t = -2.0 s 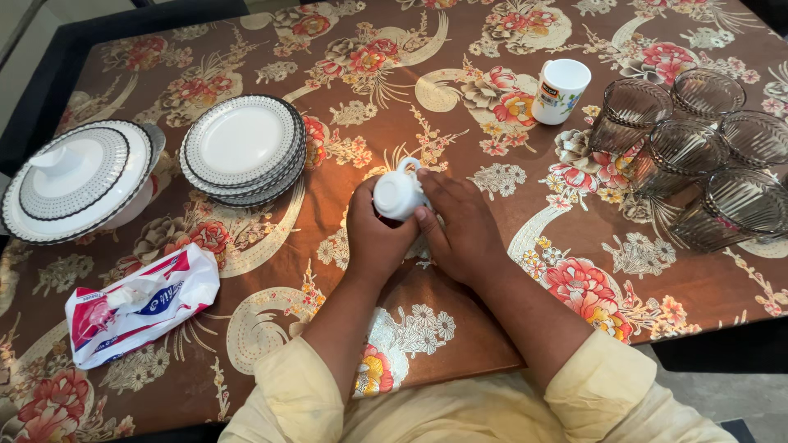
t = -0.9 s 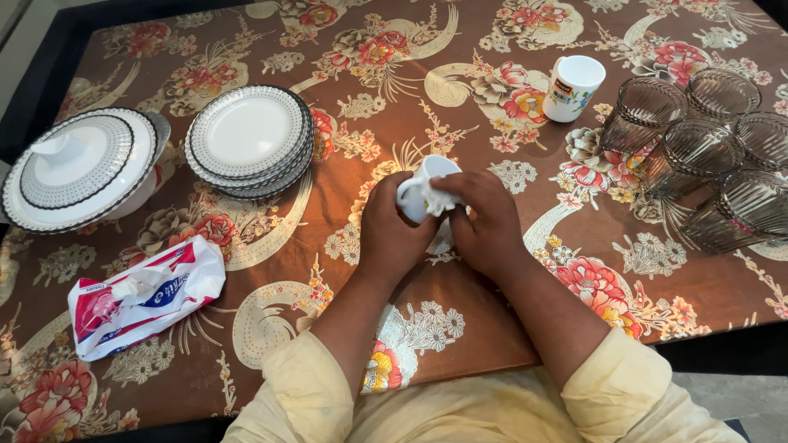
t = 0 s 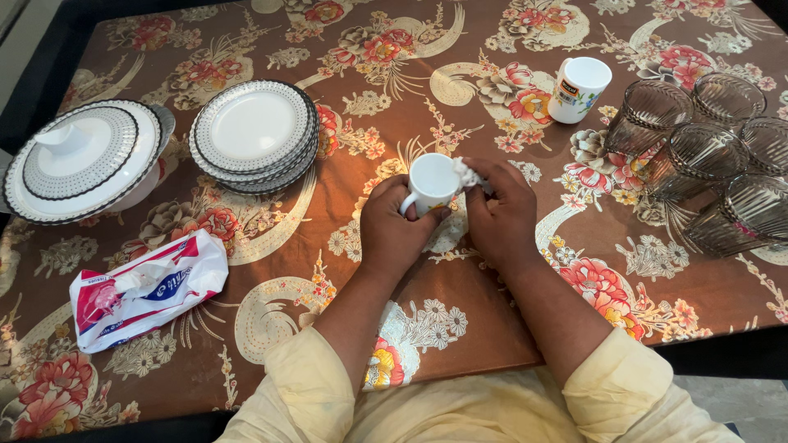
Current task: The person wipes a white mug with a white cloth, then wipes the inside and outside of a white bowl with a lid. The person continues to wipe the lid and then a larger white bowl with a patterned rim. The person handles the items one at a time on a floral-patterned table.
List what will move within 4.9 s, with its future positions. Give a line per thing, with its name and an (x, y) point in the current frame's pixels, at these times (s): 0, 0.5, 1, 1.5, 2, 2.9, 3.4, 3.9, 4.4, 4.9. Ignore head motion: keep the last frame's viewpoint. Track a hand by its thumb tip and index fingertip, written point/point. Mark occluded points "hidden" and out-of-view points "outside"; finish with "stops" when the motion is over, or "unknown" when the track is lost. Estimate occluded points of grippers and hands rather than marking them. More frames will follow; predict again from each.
white mug with printed design: (431, 186) (449, 194) (432, 183) (433, 183) stops
left hand: (446, 213)/(422, 205) (451, 223)/(443, 189) (446, 210)/(421, 207) (447, 204)/(403, 171) (440, 206)/(410, 178) (442, 210)/(415, 167) (446, 211)/(411, 173) (446, 210)/(413, 178) (445, 210)/(411, 184) (444, 210)/(412, 186)
right hand: (472, 186)/(466, 162) (468, 196)/(461, 178) (465, 190)/(466, 168) (450, 200)/(463, 186) (463, 189)/(466, 201) (475, 190)/(470, 187) (475, 204)/(473, 204) (469, 186)/(466, 149) (468, 182)/(462, 186) (481, 172)/(476, 180)

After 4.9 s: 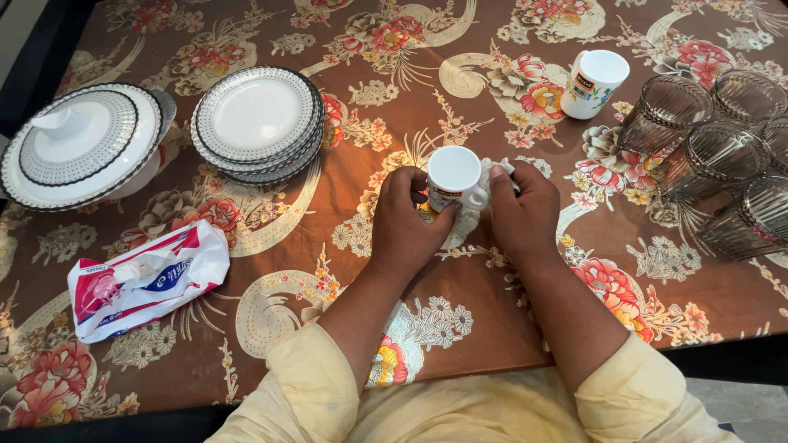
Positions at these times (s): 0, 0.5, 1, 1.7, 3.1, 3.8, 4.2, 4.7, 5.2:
crumpled white cloth: (495, 175) (488, 168) (499, 167) (493, 186) (488, 184) (487, 174) (496, 167) (517, 167) (494, 175)
right hand: (495, 168)/(490, 176) (488, 179)/(483, 159) (508, 165)/(511, 150) (511, 171)/(490, 156) (499, 196)/(480, 164) (492, 179)/(491, 153) (505, 164)/(500, 151) (533, 160)/(523, 147) (498, 167)/(498, 160)

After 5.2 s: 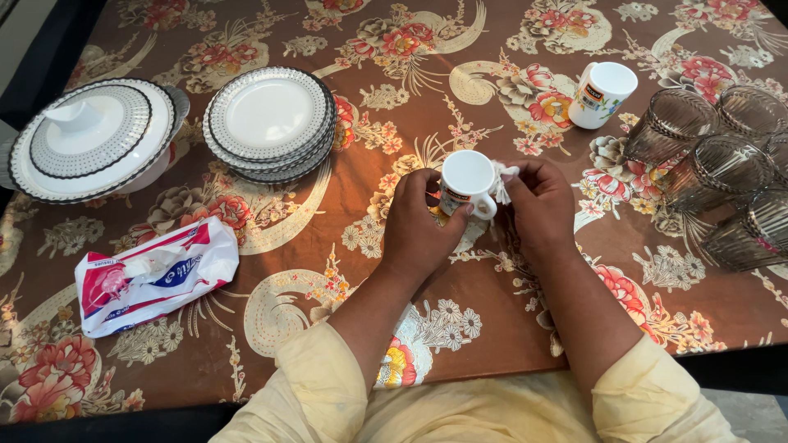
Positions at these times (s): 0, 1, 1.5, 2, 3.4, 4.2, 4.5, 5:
crumpled white cloth: (504, 180) (498, 202) (498, 182) (498, 180) (495, 182) (495, 179) (497, 185) (493, 189)
left hand: (468, 208)/(435, 176) (467, 208)/(434, 175) (466, 208)/(434, 176) (466, 209)/(433, 175) (465, 209)/(434, 177) (464, 209)/(435, 176) (464, 210)/(435, 177) (467, 209)/(425, 162)
right hand: (508, 172)/(508, 165) (495, 189)/(491, 174) (495, 192)/(490, 167) (502, 190)/(497, 164) (495, 186)/(489, 168) (500, 185)/(496, 167) (492, 190)/(487, 165) (489, 196)/(484, 177)

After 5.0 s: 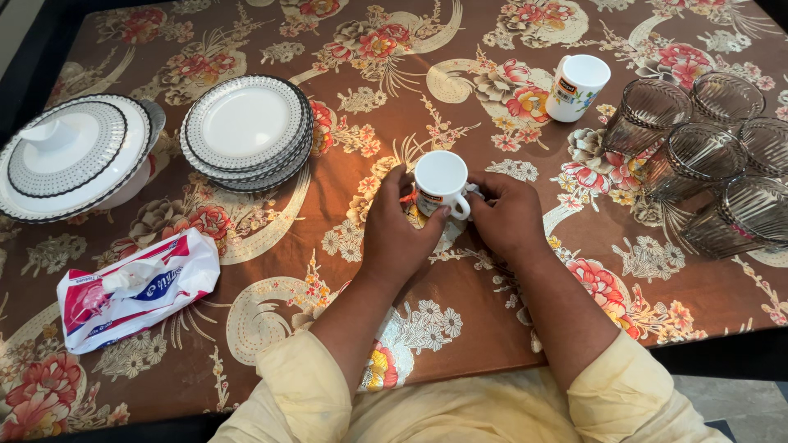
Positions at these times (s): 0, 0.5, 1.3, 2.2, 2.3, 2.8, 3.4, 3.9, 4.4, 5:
white mug with printed design: (440, 183) (444, 189) (517, 129) (558, 104) (557, 104) (560, 99) (466, 96) stops
crumpled white cloth: (473, 188) (478, 183) (551, 125) (588, 105) (586, 107) (593, 111) (505, 104) (340, 122) (253, 142) (130, 183)
left hand: (445, 209)/(402, 165) (445, 212)/(421, 170) (523, 152)/(499, 106) (560, 120)/(544, 80) (560, 119)/(546, 79) (553, 118)/(545, 75) (482, 119)/(433, 82) (337, 136)/(299, 104) (256, 142)/(199, 109) (7, 162)/outside
right hand: (468, 195)/(463, 176) (472, 188)/(467, 173) (547, 130)/(542, 114) (584, 107)/(589, 99) (582, 109)/(587, 100) (591, 113)/(596, 105) (515, 114)/(520, 103) (356, 128)/(347, 112) (269, 143)/(261, 134) (139, 162)/(135, 164)

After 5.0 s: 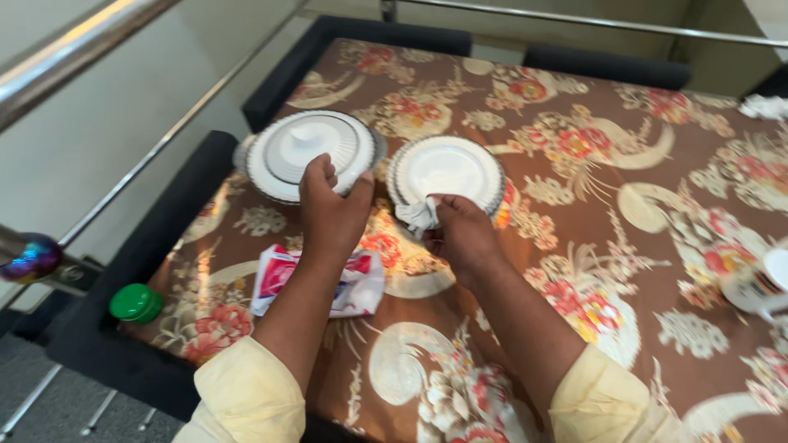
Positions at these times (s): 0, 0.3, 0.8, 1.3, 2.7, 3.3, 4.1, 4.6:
crumpled white cloth: (417, 215) (387, 205) (386, 190) (373, 178) (654, 345) (680, 345) outside (761, 420)
white patterned lid with knob: (310, 146) (310, 146) (349, 131) (338, 121) (632, 274) (631, 263) (745, 307) (773, 260)
large white bowl with patterned rim: (313, 161) (313, 161) (352, 146) (340, 136) (627, 289) (627, 279) (627, 279) (769, 357)
left hand: (367, 175)/(325, 155) (304, 179)/(274, 178) (321, 169)/(320, 162) (318, 163)/(319, 153) (597, 321)/(574, 303) (588, 309)/(540, 283) (786, 320)/(772, 298) (779, 274)/(760, 239)
right hand: (435, 203)/(427, 202) (401, 194)/(392, 197) (400, 182)/(391, 182) (379, 168)/(376, 169) (660, 333)/(656, 335) (696, 335)/(683, 325) outside (759, 436)/(764, 400)

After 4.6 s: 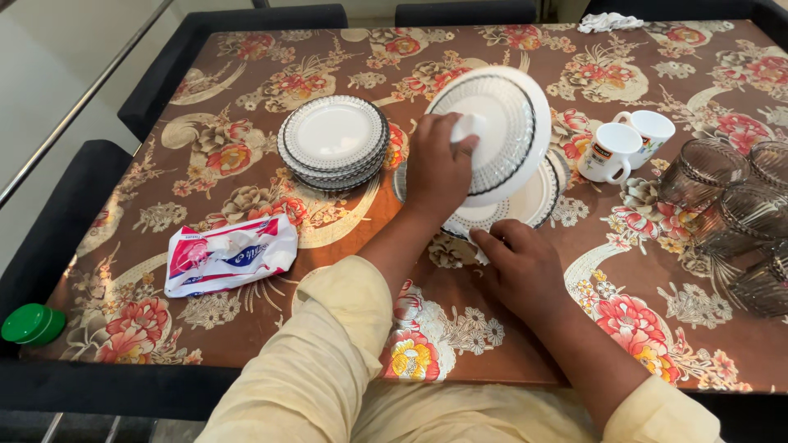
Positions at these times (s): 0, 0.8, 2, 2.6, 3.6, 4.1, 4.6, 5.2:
crumpled white cloth: (481, 250) (515, 188) (493, 218) (433, 248) (433, 227) (449, 240) (481, 223) (453, 241)
white patterned lid with knob: (489, 133) (443, 130) (496, 235) (484, 227) (487, 234) (478, 229) (503, 233) (498, 234)
large white bowl with patterned rim: (499, 207) (492, 145) (481, 143) stops
left hand: (475, 138)/(459, 115) (420, 142)/(431, 133) (439, 211)/(460, 214) (419, 203)/(439, 206) (424, 222)/(436, 217) (421, 215)/(428, 212) (452, 243)/(441, 211) (447, 240)/(445, 211)
right hand: (487, 264)/(475, 233) (516, 198)/(516, 170) (510, 221)/(500, 195) (444, 257)/(440, 244) (440, 267)/(424, 237) (457, 254)/(440, 237) (488, 230)/(483, 211) (457, 249)/(455, 232)

